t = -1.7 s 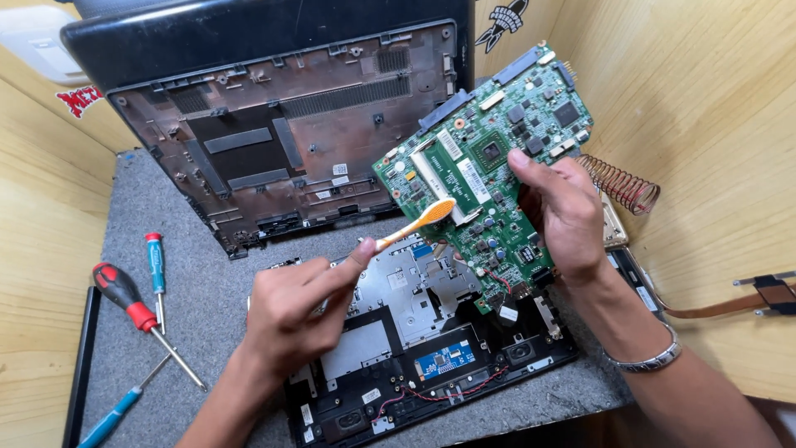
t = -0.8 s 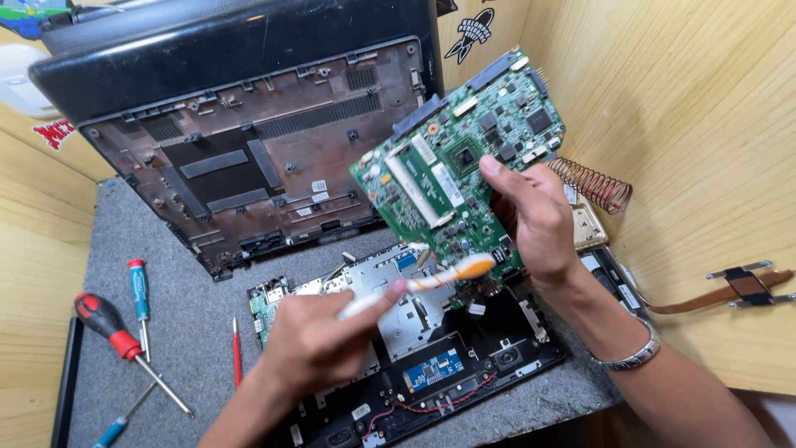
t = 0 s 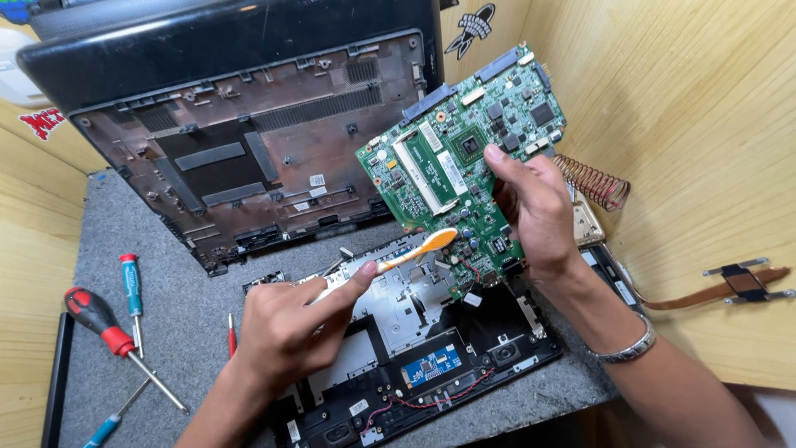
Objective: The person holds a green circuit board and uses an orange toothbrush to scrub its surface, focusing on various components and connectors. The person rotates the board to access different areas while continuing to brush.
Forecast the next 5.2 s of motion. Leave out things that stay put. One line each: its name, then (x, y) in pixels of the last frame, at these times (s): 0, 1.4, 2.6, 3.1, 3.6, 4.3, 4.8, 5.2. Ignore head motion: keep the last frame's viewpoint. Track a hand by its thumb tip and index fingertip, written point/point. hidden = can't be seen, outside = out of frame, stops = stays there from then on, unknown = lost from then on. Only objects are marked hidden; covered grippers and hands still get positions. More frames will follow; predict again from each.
green circuit board: (461, 167) (436, 194) (426, 207) (413, 218) (410, 229) (414, 223) (421, 207) (427, 200)
orange and white toothbrush: (379, 268) (376, 263) (352, 237) (345, 232) (342, 233) (347, 229) (361, 244) (355, 251)
left hand: (337, 289)/(371, 268) (335, 289)/(364, 266) (325, 272)/(339, 242) (317, 264)/(332, 235) (316, 268)/(329, 239) (325, 269)/(339, 241) (328, 279)/(350, 249) (323, 284)/(350, 260)
right hand: (489, 151)/(524, 210) (465, 181)/(501, 228) (472, 194)/(483, 216) (457, 202)/(476, 223) (449, 215)/(466, 240) (455, 210)/(473, 232) (465, 172)/(478, 223) (471, 162)/(470, 226)

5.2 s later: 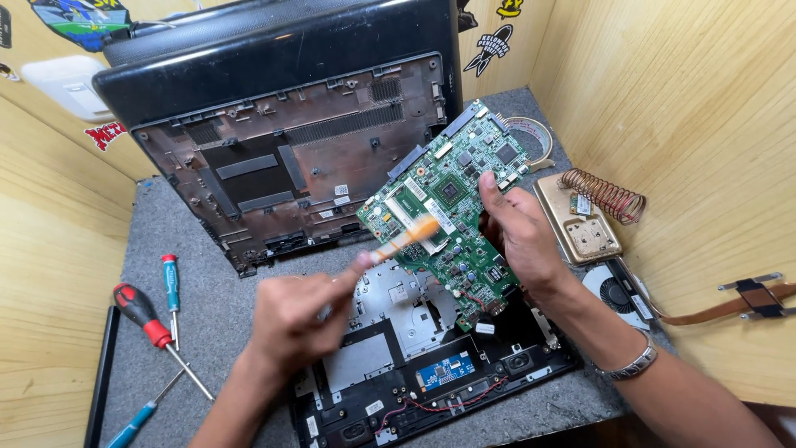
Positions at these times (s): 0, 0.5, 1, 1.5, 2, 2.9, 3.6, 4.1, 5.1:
green circuit board: (444, 210) (462, 198) (467, 188) (475, 185) (475, 181) (491, 173) (476, 188) (458, 197) (446, 208)
orange and white toothbrush: (374, 256) (366, 251) (346, 236) (400, 277) (415, 290) (414, 291) (408, 273) (429, 303) (413, 280)
left hand: (344, 286)/(369, 264) (338, 284)/(363, 261) (320, 274)/(345, 250) (361, 294)/(391, 279) (379, 310)/(408, 290) (375, 308)/(408, 289) (378, 293)/(401, 276) (389, 323)/(423, 300) (372, 309)/(408, 281)
right hand: (487, 175)/(485, 236) (512, 158)/(501, 214) (518, 152)/(506, 203) (525, 158)/(537, 223) (528, 155)/(519, 197) (548, 159)/(542, 202) (529, 179)/(515, 224) (508, 176)/(512, 216) (491, 181)/(494, 208)

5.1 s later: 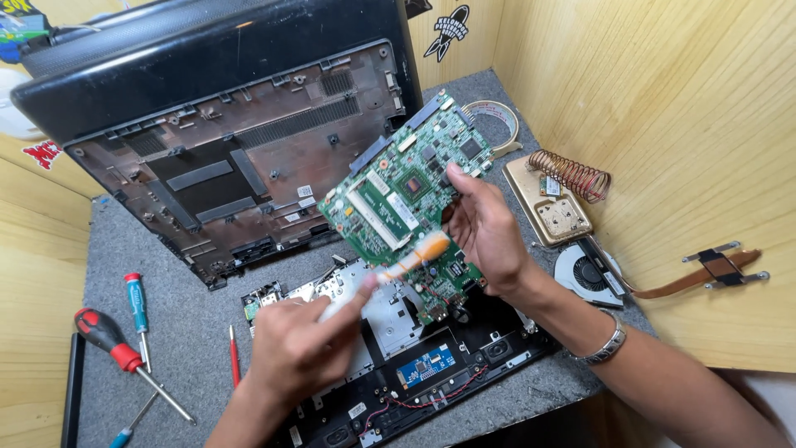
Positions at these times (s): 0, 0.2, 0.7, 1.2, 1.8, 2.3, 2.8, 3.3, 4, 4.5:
green circuit board: (408, 203) (407, 203) (388, 232) (380, 240) (366, 248) (294, 203) (303, 217) (359, 212) (406, 224) (435, 196)
orange and white toothbrush: (381, 279) (301, 224) (315, 263) (306, 301) (288, 369) (90, 333) (81, 288) (178, 301) (289, 298) (323, 253)
left hand: (342, 312)/(375, 281) (281, 264)/(293, 239) (331, 289)/(321, 299) (321, 300)/(321, 295) (283, 283)/(279, 308) (254, 274)/(221, 319) (242, 270)/(211, 315) (303, 310)/(264, 338) (342, 313)/(306, 333) (311, 283)/(315, 261)
right hand: (452, 172)/(457, 199) (458, 171)/(433, 170) (440, 198)/(442, 222) (436, 268)/(439, 236) (418, 220)/(443, 236) (384, 228)/(410, 219) (390, 259)/(381, 204) (430, 195)/(462, 204) (445, 189)/(457, 187) (484, 145)/(515, 194)

